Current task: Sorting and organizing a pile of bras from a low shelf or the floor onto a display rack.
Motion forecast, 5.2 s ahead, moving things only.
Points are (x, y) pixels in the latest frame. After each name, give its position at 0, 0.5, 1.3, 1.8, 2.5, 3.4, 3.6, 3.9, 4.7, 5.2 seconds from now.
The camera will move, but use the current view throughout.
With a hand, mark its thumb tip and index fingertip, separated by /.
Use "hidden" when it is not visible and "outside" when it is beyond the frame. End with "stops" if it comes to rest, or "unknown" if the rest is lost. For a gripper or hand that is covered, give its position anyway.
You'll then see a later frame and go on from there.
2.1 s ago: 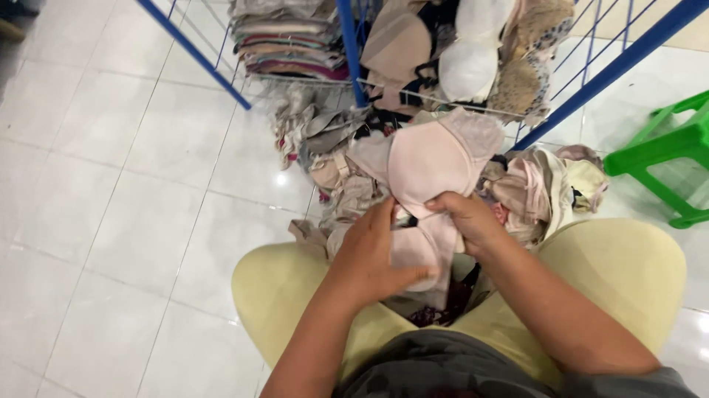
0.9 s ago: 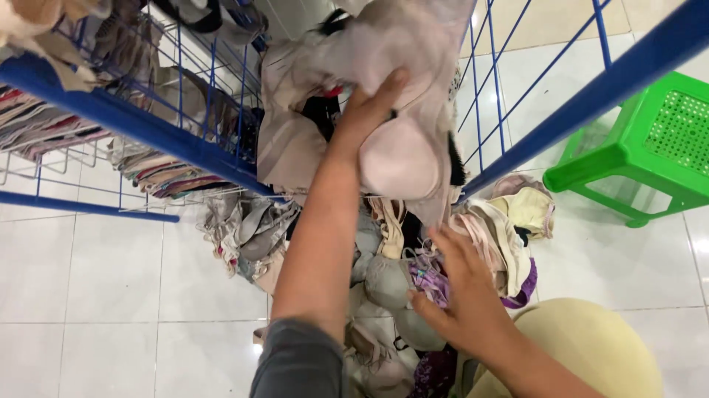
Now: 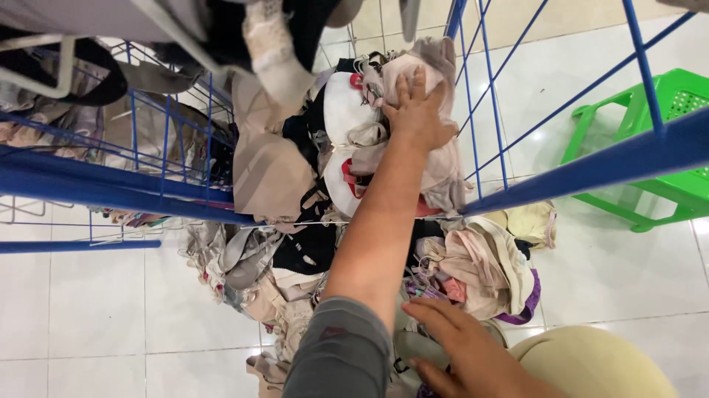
stack of pale pink padded bras: (427, 127) (427, 113) (397, 166) stops
bundle of cream and peach bras: (482, 265) (482, 265) (482, 265) (468, 236) (290, 295) (301, 259) stops
mauve bra: (495, 174) (495, 174) (495, 174) (495, 174) (495, 174) (495, 174) (495, 174) (495, 174) (489, 186) (337, 249)
pale yellow bra: (532, 223) (532, 223) (532, 223) (532, 223) (532, 223) (532, 223) (532, 223) (532, 223) (507, 201) (336, 253)
black seamless bra: (427, 234) (427, 234) (427, 234) (427, 234) (362, 240) (394, 225) stops
grey-green lace-trimmed bra: (395, 338) (395, 338) (395, 338) (395, 338) hidden (375, 294) (333, 266) (332, 285) stops
coral pink bra: (454, 290) (454, 290) (454, 290) (454, 290) hidden (377, 260) (375, 260) (373, 259) (363, 258) hidden
lilac satin bra: (421, 285) (421, 285) (421, 285) (421, 285) (421, 285) (399, 266) (365, 231) (337, 221) (414, 311) (414, 311)
dark maroon floral bra: (425, 386) (425, 386) (425, 386) (425, 386) (425, 386) (408, 338) (381, 315) (333, 276) (389, 325) (389, 325)
left hand: (457, 127)/(449, 75) (456, 175)/(446, 130) (420, 383)/(409, 345) outside/(299, 366) outside/(293, 361) outside/(299, 366) outside/(299, 363) outside/(301, 350) (329, 390)/(311, 344) (303, 394)/(283, 357)
right hand: (420, 362)/(409, 304) (429, 364)/(412, 314) (429, 355)/(420, 330) (490, 240)/(537, 241) (313, 268)/(316, 245) (390, 275)/(387, 274) (350, 242)/(343, 238) (341, 234)/(336, 229) (458, 210)/(466, 207) (332, 272)/(338, 269)

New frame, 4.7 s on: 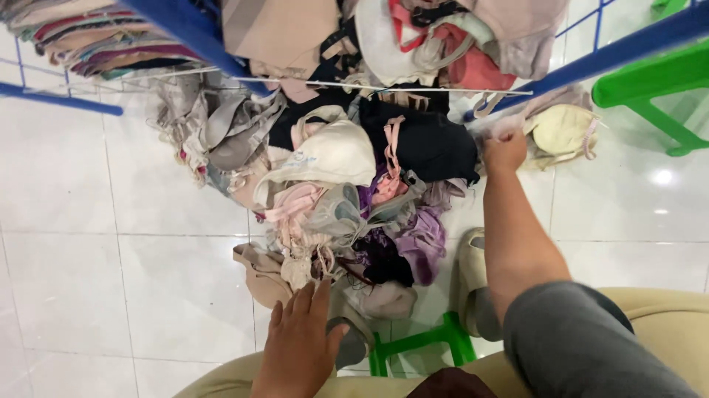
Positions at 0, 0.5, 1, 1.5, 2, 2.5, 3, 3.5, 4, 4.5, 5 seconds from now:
mauve bra: (532, 114) (361, 166) (240, 288) (284, 329) outside outside outside outside outside outside outside
pale yellow bra: (562, 130) (377, 164) (225, 341) outside outside outside outside outside outside outside outside
left hand: (342, 328)/(322, 277) (316, 334)/(291, 291) (259, 306)/(251, 277) (264, 335)/(271, 318) outside/(205, 391) outside outside outside outside outside outside
right hand: (490, 139)/(501, 137) (353, 196)/(362, 193) (281, 325)/(286, 292) (287, 360)/(284, 308) outside outside outside (336, 388)/(280, 373) outside/(301, 392) (344, 303)/(347, 279) (361, 232)/(372, 221)

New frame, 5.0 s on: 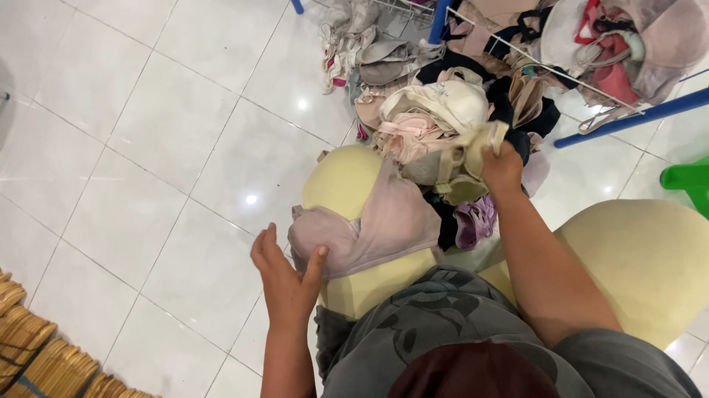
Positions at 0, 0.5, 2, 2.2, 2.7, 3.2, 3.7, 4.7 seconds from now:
pale yellow bra: (471, 160) (535, 187) (608, 178) (594, 176) (496, 158) (357, 237) (369, 226) (375, 217)
black seamless bra: (504, 111) (504, 111) (504, 111) (504, 111) (504, 111) (504, 111) (504, 111) (522, 123)
left hand: (324, 248)/(270, 225) (465, 251)/(449, 205) (433, 171)/(436, 142) (416, 147)/(415, 131) (322, 171)/(333, 151) (299, 263)/(301, 246) (367, 267)/(334, 215) (433, 219)/(402, 160)
right hand: (484, 148)/(493, 148) (504, 134)/(488, 127) (582, 182)/(567, 166) (616, 176)/(611, 150) (562, 156)/(545, 131) (435, 227)/(403, 215) (409, 250)/(400, 206) (569, 118)/(563, 111)

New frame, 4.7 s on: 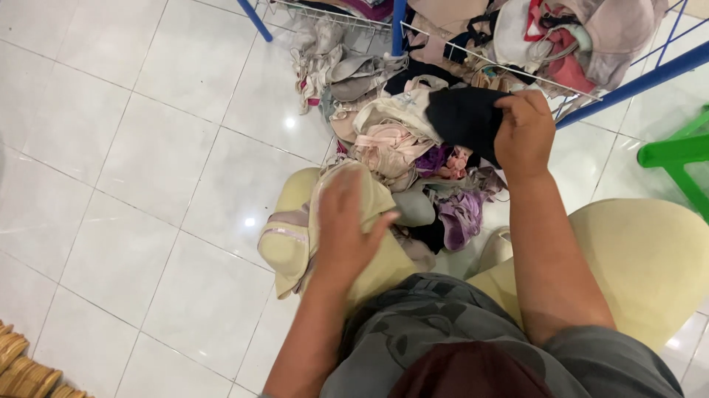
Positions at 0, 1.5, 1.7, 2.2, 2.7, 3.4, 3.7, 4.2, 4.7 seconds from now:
black seamless bra: (465, 119) (391, 142) (306, 184) (321, 213) (331, 203) (292, 191) stops
grey-green lace-trimmed bra: (413, 207) (413, 207) (413, 207) (413, 207) (413, 207) (439, 175) (450, 199) (429, 150) (424, 146)
left hand: (397, 221)/(359, 170) (269, 209)/(275, 172) (233, 277)/(232, 247) (285, 294)/(264, 261) (350, 240)/(292, 181) (362, 230)/(308, 173) (418, 208)/(419, 157) (415, 170)/(409, 144) (425, 190)/(422, 147)
right hand: (512, 109)/(505, 103) (523, 138)/(522, 127) (411, 170)/(404, 163) (390, 204)/(376, 193) (435, 192)/(438, 187) (454, 147)/(444, 146) (497, 175)/(477, 169) (433, 203)/(443, 143) (451, 179)/(450, 138)

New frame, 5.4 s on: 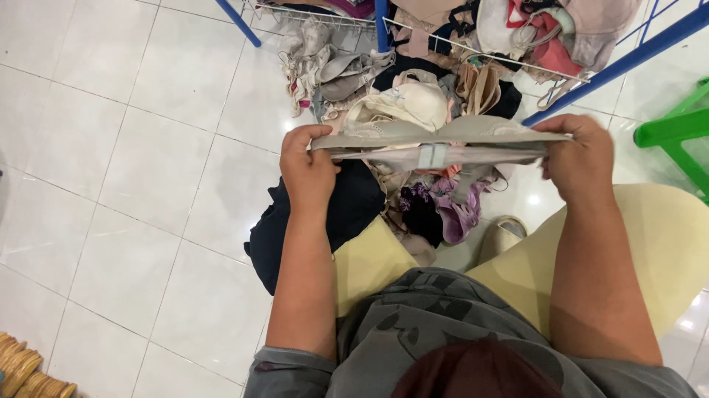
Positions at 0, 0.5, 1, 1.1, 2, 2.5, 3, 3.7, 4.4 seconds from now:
grey-green lace-trimmed bra: (438, 142) (295, 215) (298, 232) (289, 231) (283, 237) (277, 219) (299, 204) (300, 219) (300, 219)
purple patterned bra: hidden hidden hidden hidden hidden hidden (424, 153) (452, 114) (442, 200)
coral pink bra: (435, 162) (435, 162) (435, 162) (435, 162) (435, 162) (435, 162) (431, 157) (423, 147) hidden
left hand: (320, 149)/(327, 129) (228, 291)/(232, 277) (286, 302)/(270, 279) (266, 301)/(256, 281) (235, 271)/(242, 254) (305, 261)/(221, 231) (345, 233)/(294, 195) (351, 252)/(287, 196) (423, 188)/(420, 178)
right hand: (552, 139)/(539, 127) (406, 176)/(368, 153) (391, 215)/(352, 186) (378, 225)/(346, 183) (296, 282)/(265, 250) (295, 274)/(265, 235) (426, 167)/(424, 165) (470, 109)/(463, 102) (467, 175)/(456, 152)

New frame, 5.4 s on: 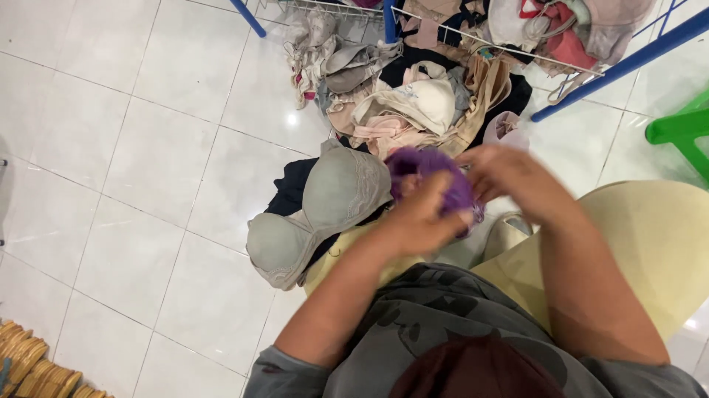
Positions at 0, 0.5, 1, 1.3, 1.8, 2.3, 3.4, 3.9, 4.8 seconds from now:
purple patterned bra: (432, 182) (492, 201) (488, 168) (478, 188) (468, 151) (457, 147) (318, 158) (344, 198) (305, 222)
left hand: (464, 211)/(457, 177) (458, 210)/(450, 178) (401, 172)/(411, 150) (380, 170)/(394, 164) (409, 180)/(415, 136) (355, 169)/(364, 151) (215, 255)/(218, 258) (314, 251)/(248, 229) (243, 302)/(240, 301)
right hand: (487, 152)/(470, 156) (485, 174)/(473, 166) (579, 166)/(577, 142) (579, 197)/(577, 164) (531, 154)/(526, 151) (564, 148)/(558, 136) (446, 101)/(438, 94) (435, 153)/(422, 141) (376, 188)/(349, 180)

